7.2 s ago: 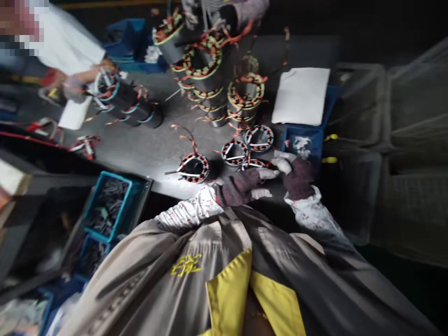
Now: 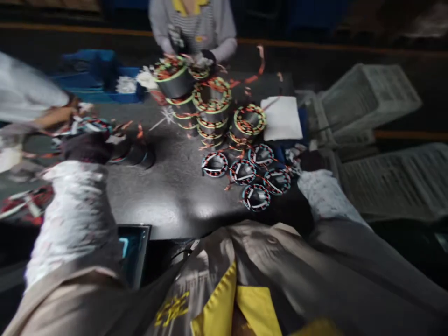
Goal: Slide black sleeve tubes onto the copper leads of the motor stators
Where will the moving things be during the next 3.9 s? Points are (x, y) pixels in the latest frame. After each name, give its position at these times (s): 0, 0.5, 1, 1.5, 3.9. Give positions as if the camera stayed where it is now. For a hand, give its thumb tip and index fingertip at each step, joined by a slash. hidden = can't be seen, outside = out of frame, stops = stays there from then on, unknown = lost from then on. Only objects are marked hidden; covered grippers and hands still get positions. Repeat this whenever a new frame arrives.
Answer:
motor stator with light blue rim and copper leads: hidden (148, 180) (196, 201) (199, 201) (198, 198)

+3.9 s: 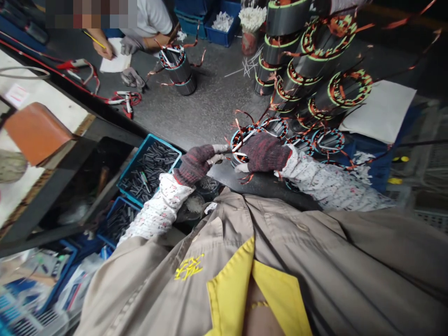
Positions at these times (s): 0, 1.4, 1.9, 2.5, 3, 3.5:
left hand: (227, 157)/(225, 153) (231, 158)/(229, 154) (233, 154)/(233, 149) (172, 160)/(170, 156) (165, 166)/(162, 160) (175, 162)/(172, 158)

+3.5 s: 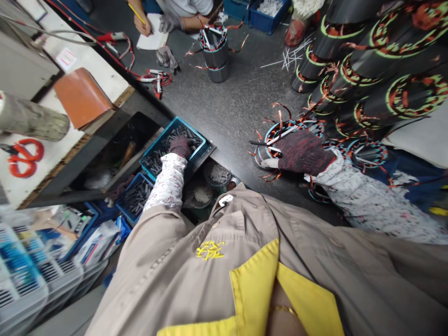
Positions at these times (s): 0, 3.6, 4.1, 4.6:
motor stator with light blue rim and copper leads: (280, 145) (285, 144) (289, 141) (283, 145)
left hand: (195, 149)/(192, 145) (277, 132)/(274, 126) (276, 132)/(274, 127) (285, 134)/(287, 123)
right hand: (263, 164)/(271, 150) (290, 128)/(281, 116) (300, 126)/(307, 110) (290, 133)/(289, 131)

